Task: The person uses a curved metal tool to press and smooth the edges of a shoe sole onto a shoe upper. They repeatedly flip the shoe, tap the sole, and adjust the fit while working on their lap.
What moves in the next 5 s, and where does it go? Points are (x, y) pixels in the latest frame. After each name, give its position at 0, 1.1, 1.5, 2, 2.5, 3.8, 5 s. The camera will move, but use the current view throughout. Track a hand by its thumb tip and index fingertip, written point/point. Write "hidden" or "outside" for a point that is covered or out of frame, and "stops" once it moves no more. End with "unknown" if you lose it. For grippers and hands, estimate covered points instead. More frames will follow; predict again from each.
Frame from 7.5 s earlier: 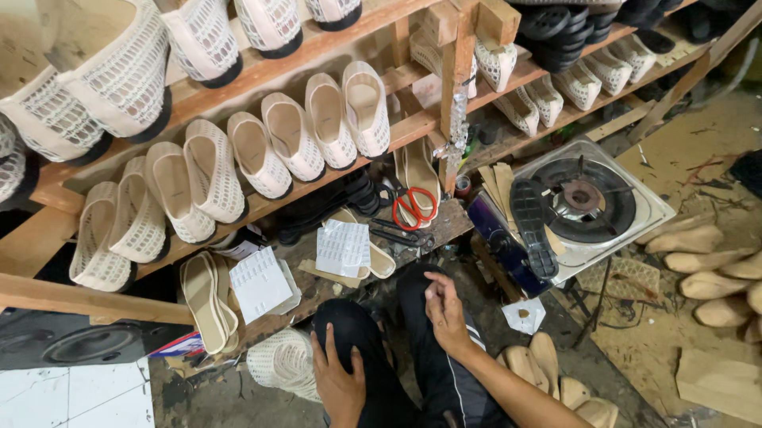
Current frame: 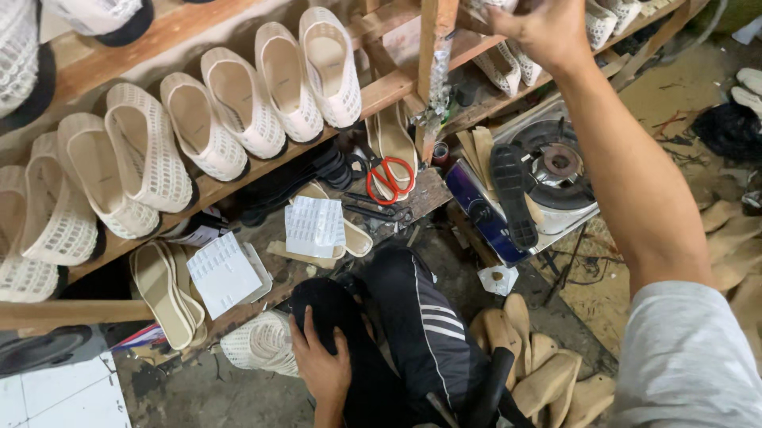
cream mesh shoe on a wooden last: hidden (373, 310) (336, 340) (347, 338) (405, 355) (395, 336) (406, 340)
curved metal hammer with black handle: (482, 402) (482, 402) (482, 402) (482, 402) (482, 402) (483, 411) (443, 310)
left hand: (337, 329)/(306, 307) (307, 283)/(334, 253) (267, 327)/(301, 288) (286, 320)/(314, 286) (372, 333)/(388, 310) (392, 306)/(385, 278) (402, 309)/(392, 281)

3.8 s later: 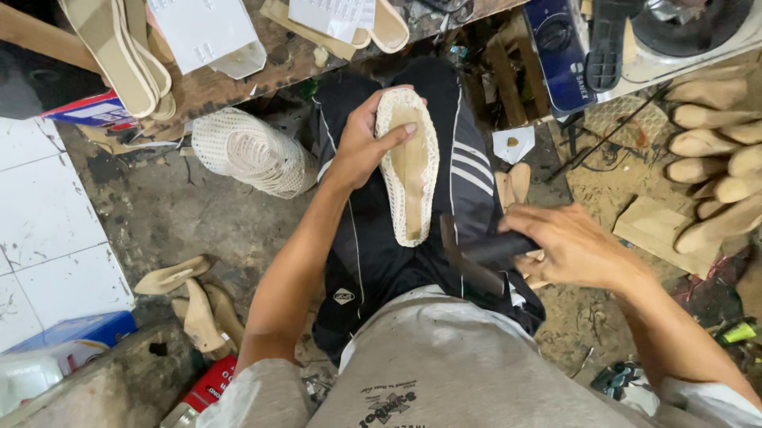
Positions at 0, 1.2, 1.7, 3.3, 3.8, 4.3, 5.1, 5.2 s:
cream mesh shoe on a wooden last: (407, 164) (415, 173) (414, 174) (296, 142) (321, 125) (316, 121) (324, 113) (324, 112)
curved metal hammer with black handle: (482, 252) (498, 127) (503, 146) (482, 291) stops
black rubber sole: (608, 30) (608, 30) (608, 30) hidden (567, 33) (377, 118) (343, 138) (343, 138)
left hand: (413, 128)/(411, 92) (420, 138)/(416, 102) (420, 133)/(416, 99) (288, 133)/(243, 79) (314, 121)/(254, 53) (258, 96)/(282, 39) (335, 94)/(314, 53) (334, 92)/(315, 54)
right hand: (517, 258)/(503, 230) (458, 146)/(473, 126) (459, 167)/(466, 160) unknown

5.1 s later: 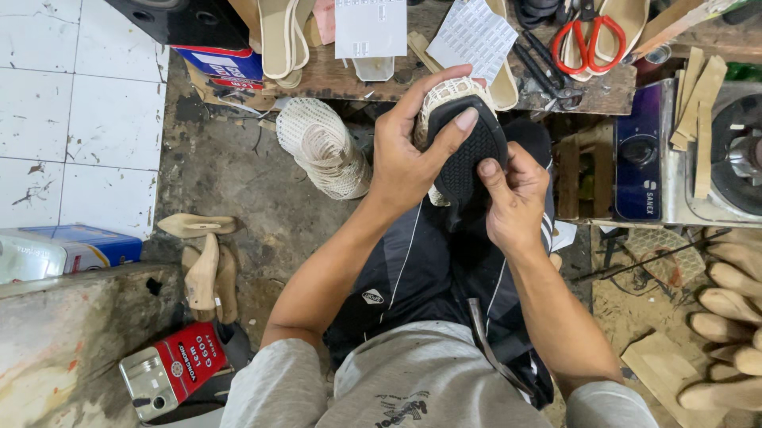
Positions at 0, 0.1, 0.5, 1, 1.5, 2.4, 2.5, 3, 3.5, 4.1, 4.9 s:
cream mesh shoe on a wooden last: (450, 128) (450, 128) (448, 131) (422, 141) (390, 130) (404, 114) (403, 112) (388, 129) (390, 131) (494, 203) (471, 238)
black rubber sole: (466, 152) (465, 152) (460, 155) (436, 163) (406, 145) (424, 113) (419, 116) (405, 137) (410, 138) (507, 229) (474, 244)
left hand: (469, 117)/(466, 80) (468, 115)/(466, 81) (458, 115)/(460, 78) (426, 119)/(431, 90) (362, 95)/(369, 69) (390, 33)/(397, 26) (391, 46)/(395, 34) (369, 94)/(359, 71) (405, 134)/(381, 96) (433, 263)/(412, 225) (461, 252)/(453, 221)
right hand: (482, 161)/(480, 164) (482, 160)/(480, 163) (475, 161)/(473, 165) (444, 167)/(445, 172) (418, 174)/(425, 185) (439, 121)/(434, 134) (434, 127)/(435, 145) (416, 152)/(425, 175) (418, 156)/(423, 173) (518, 236)/(545, 216) (472, 267)/(496, 239)

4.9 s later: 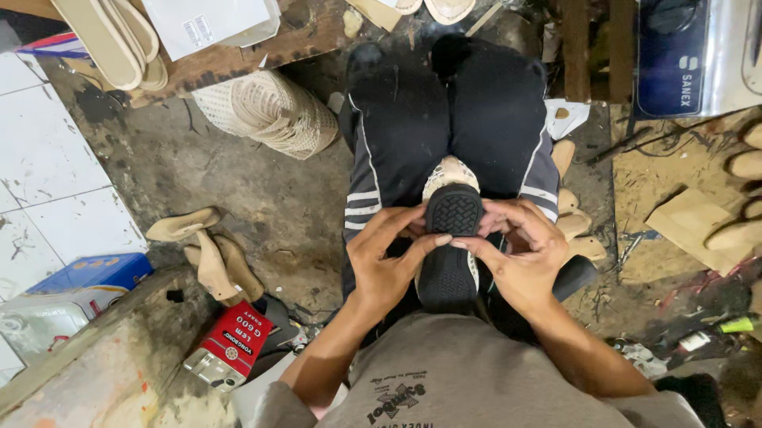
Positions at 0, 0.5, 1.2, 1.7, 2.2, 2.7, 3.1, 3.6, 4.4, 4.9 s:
cream mesh shoe on a wooden last: (451, 214) (448, 210) (443, 260) (477, 247) (474, 207) (432, 180) (407, 161) (421, 156) (415, 146) (416, 153)
black rubber sole: (451, 244) (447, 239) (449, 287) (477, 286) (470, 260) (428, 220) (406, 195) (417, 190) (449, 168) (459, 171)
left hand: (442, 237)/(424, 205) (440, 234)/(420, 204) (467, 263)/(449, 193) (501, 305)/(488, 259) (487, 269)/(503, 257) (422, 233)/(412, 197) (384, 203)/(363, 171) (413, 196)/(385, 163) (459, 175)/(443, 121) (456, 174)/(449, 124)
right hand: (461, 241)/(482, 204) (457, 239)/(479, 201) (463, 283)/(496, 187) (488, 266)/(544, 245) (482, 240)/(509, 233) (432, 223)/(459, 204) (424, 200)/(434, 180) (442, 189)/(453, 188) (495, 161)/(491, 161) (498, 168)/(513, 154)

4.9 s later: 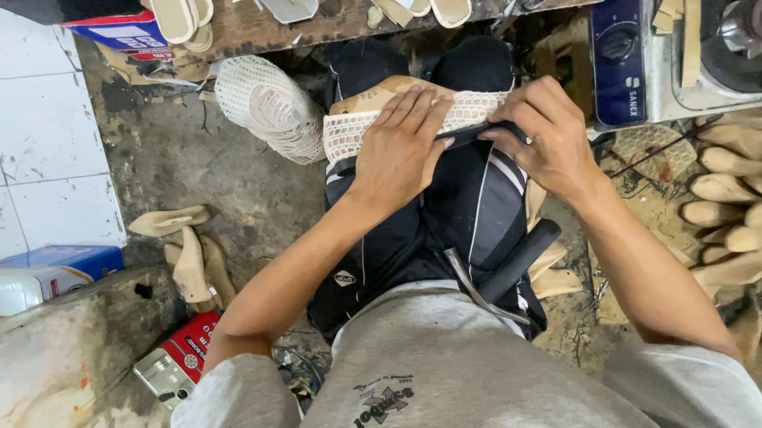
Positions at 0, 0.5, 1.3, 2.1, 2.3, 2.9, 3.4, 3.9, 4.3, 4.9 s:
cream mesh shoe on a wooden last: (417, 119) (414, 125) (410, 129) (455, 101) (460, 112) (453, 129) (443, 135) (435, 133) (413, 129) (415, 127)
black rubber sole: (452, 138) (457, 141) (433, 159) (457, 125) (465, 138) (438, 174) (433, 177) (416, 172) (407, 167) (433, 152)
left hand: (450, 143)/(447, 94) (474, 145)/(474, 101) (477, 149)/(476, 107) (448, 128)/(449, 75) (443, 135)/(455, 100) (453, 180)/(450, 140) (426, 183)/(427, 148) (420, 175)/(412, 147) (397, 182)/(388, 139) (415, 172)/(420, 151)
right hand: (486, 139)/(499, 117) (495, 141)/(510, 119) (491, 148)/(491, 116) (447, 137)/(503, 57) (457, 152)/(510, 96) (454, 168)/(469, 155) (449, 179)/(467, 162) (436, 173)/(456, 153) (423, 170)/(428, 159) (461, 162)/(471, 134)

